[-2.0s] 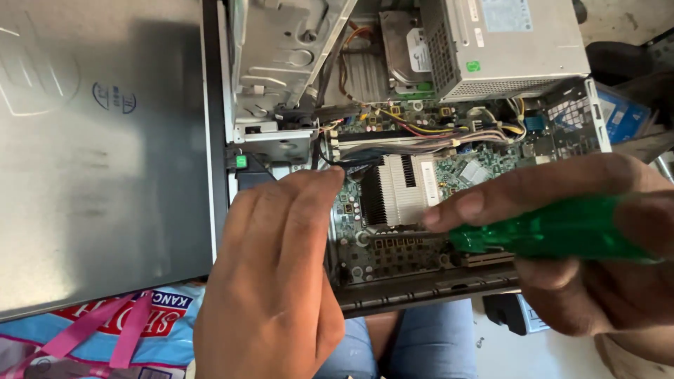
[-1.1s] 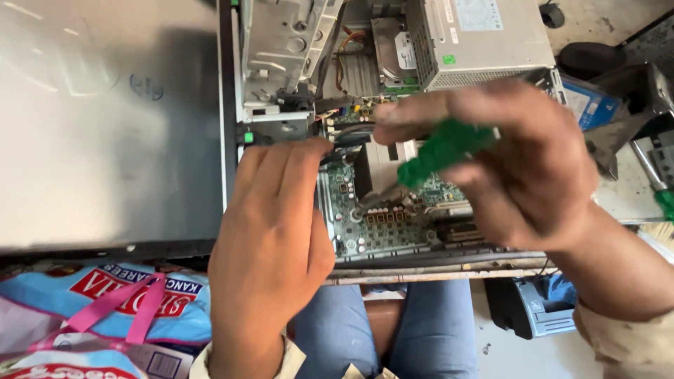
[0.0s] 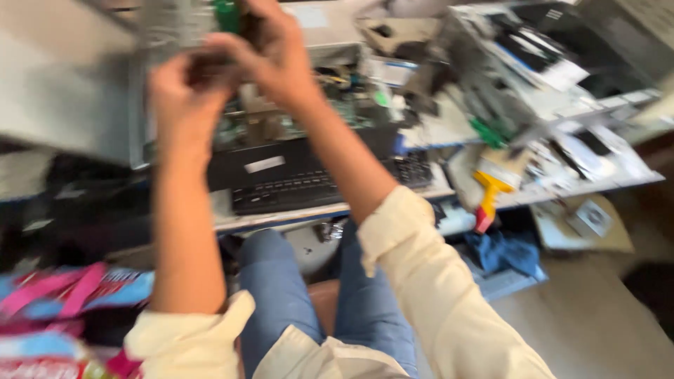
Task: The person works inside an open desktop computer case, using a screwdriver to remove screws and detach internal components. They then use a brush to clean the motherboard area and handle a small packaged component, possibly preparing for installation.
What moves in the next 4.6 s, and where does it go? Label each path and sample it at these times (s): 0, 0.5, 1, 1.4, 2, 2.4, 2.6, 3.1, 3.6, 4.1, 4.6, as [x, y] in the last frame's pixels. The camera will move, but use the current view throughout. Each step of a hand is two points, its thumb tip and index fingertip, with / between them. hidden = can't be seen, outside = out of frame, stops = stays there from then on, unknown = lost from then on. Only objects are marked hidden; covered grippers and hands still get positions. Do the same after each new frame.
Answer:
green-handled screwdriver: [227, 23] [215, 44] [212, 44] [215, 38] [210, 30] [222, 38] [204, 58] [214, 36] [218, 33] [214, 50] [206, 44]
left hand: [240, 65]/[234, 56] [234, 60]/[232, 47] [236, 60]/[227, 43] [240, 62]/[240, 58] [224, 68]/[218, 58] [222, 68]/[222, 59] [233, 71]/[218, 68] [228, 65]/[222, 57] [224, 64]/[228, 52] [207, 59]/[226, 52] [214, 62]/[231, 59]
right hand: [217, 41]/[222, 16] [210, 43]/[220, 9] [206, 39]/outside [205, 37]/outside [204, 49]/[198, 0] [204, 48]/[200, 2] [202, 40]/outside [198, 48]/outside [207, 41]/outside [201, 49]/[189, 0] [200, 43]/outside

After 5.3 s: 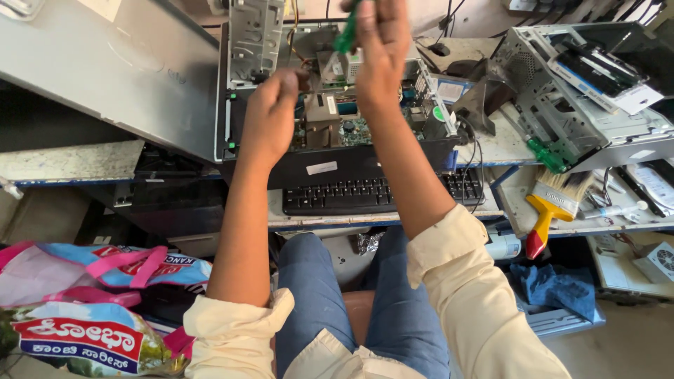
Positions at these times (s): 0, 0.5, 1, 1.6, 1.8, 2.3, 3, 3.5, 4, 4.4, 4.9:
green-handled screwdriver: [345, 40] [384, 39] [358, 42] [354, 37] [352, 37] [356, 42] [351, 39] [367, 17] [378, 64] [385, 64] [394, 82]
left hand: [294, 74]/[305, 78] [299, 120]/[309, 90] [300, 121]/[310, 91] [293, 117]/[298, 73] [289, 116]/[296, 68] [292, 115]/[301, 75] [292, 112]/[301, 74] [291, 115]/[299, 74] [299, 111]/[302, 73] [297, 112]/[302, 75] [295, 115]/[302, 78]
right hand: [366, 3]/outside [395, 5]/[388, 7] [359, 14]/[357, 4] [353, 17]/[354, 4] [350, 20]/[353, 6] [354, 31]/[354, 16] [355, 39]/[350, 9] [378, 10]/outside [387, 74]/[381, 26] [383, 69]/[392, 37] [414, 80]/[407, 67]

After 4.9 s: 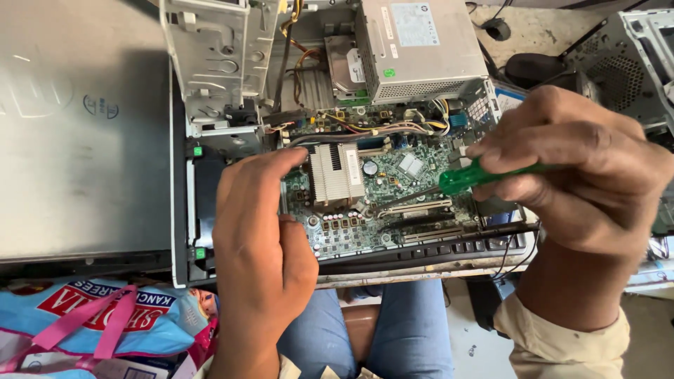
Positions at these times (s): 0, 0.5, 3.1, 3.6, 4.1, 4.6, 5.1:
green-handled screwdriver: [469, 177] [453, 183] hidden hidden [367, 67] [428, 143] [416, 149]
right hand: [508, 182]/[504, 161] [460, 171]/[475, 123] unknown

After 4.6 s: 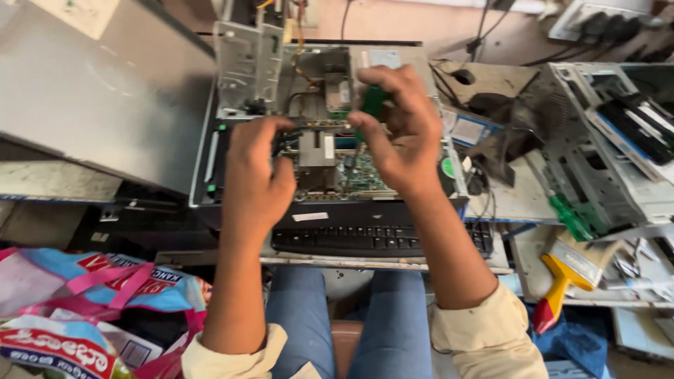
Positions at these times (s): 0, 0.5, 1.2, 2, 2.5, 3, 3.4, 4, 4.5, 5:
green-handled screwdriver: [366, 114] [364, 119] [359, 125] [666, 248] [549, 207] [535, 194] stops
left hand: [278, 159]/[286, 128] [277, 165]/[287, 132] [282, 161]/[292, 132] [277, 158]/[288, 137] [271, 159]/[286, 132] [275, 159]/[285, 136] [278, 163]/[287, 135] [282, 167]/[292, 137] [280, 167]/[292, 136] [263, 153]/[273, 135]
right hand: [350, 114]/[359, 68] [361, 115]/[359, 69] [362, 124]/[347, 83] outside [550, 235]/[556, 227] [642, 285]/[651, 267] [464, 307]/[491, 281] [455, 332]/[487, 291] [482, 285]/[515, 231] [518, 171]/[537, 98]

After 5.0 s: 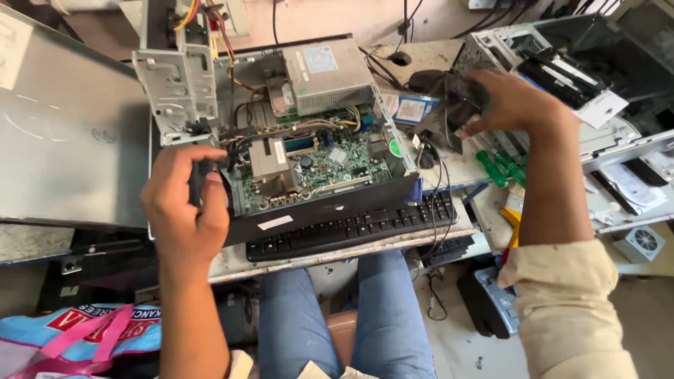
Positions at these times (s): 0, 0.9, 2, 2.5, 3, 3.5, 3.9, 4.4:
black plastic fan shroud: [453, 108] [422, 33] [243, 163] [233, 170] [240, 171] [244, 174] [245, 177] [253, 172]
left hand: [208, 174]/[213, 155] [187, 181]/[183, 146] [146, 161]/[161, 134] [181, 162]/[170, 134] [243, 189]/[204, 135] [243, 188]/[213, 137] [248, 190]/[219, 142] [254, 183]/[222, 143]
right hand: [464, 140]/[465, 70] [442, 49]/outside [254, 171]/[210, 123] [248, 188]/[206, 138] [302, 139]/[277, 125] [299, 134]/[279, 118] [301, 120]/[294, 124] [299, 126]/[293, 125]

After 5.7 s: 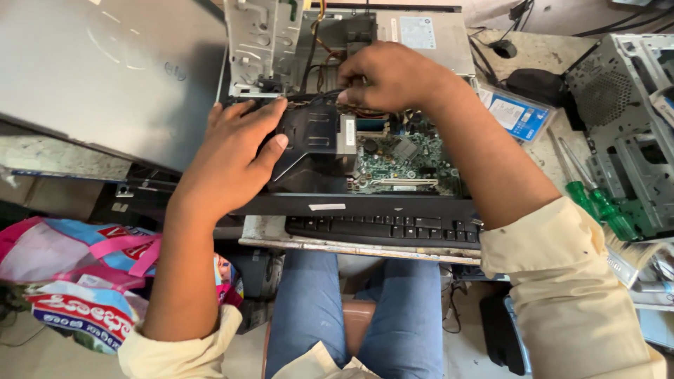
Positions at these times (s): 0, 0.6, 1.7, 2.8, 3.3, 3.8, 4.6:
black plastic fan shroud: [307, 142] [306, 140] [559, 30] outside stops
black sleeved power cable bundle: [339, 96] [338, 97] [347, 112] stops
left hand: [285, 139]/[282, 103] [291, 159]/[269, 104] [261, 138]/[258, 93] [305, 148]/[294, 107] [306, 158]/[285, 102] [275, 129]/[271, 83] [269, 109]/[271, 75]
right hand: [345, 103]/[349, 87] [347, 109]/[345, 88] [576, 54]/outside [648, 194]/outside [429, 138]/[420, 112] [411, 129]/[406, 103] [391, 130]/[388, 134]

